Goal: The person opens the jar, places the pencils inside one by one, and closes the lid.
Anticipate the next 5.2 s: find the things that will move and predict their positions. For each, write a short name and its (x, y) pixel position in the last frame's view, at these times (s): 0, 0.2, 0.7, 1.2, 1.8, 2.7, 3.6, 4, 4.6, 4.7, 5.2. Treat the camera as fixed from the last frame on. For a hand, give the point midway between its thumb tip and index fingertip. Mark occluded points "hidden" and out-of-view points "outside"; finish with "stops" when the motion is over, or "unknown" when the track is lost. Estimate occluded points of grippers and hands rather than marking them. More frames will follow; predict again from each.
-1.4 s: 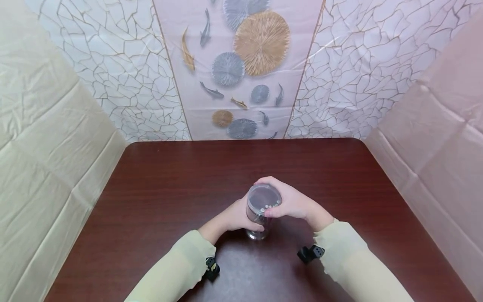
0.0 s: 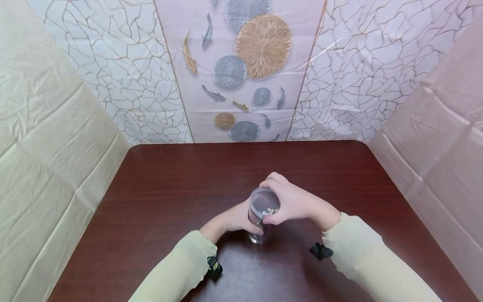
clear plastic jar: (260, 223) (258, 223) (254, 233) (256, 227) (256, 221) stops
right hand: (266, 204) (266, 206) (264, 209) (262, 208) (258, 199) (263, 186) (265, 186) (257, 198) (263, 182) (264, 186) (251, 200)

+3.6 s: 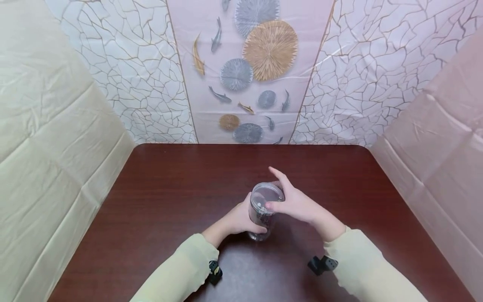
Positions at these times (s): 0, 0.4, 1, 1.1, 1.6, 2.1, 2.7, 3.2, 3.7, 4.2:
right hand: (270, 186) (262, 198) (268, 183) (269, 186) (256, 200) (256, 188) (267, 195) (264, 194) (276, 194) (263, 192)

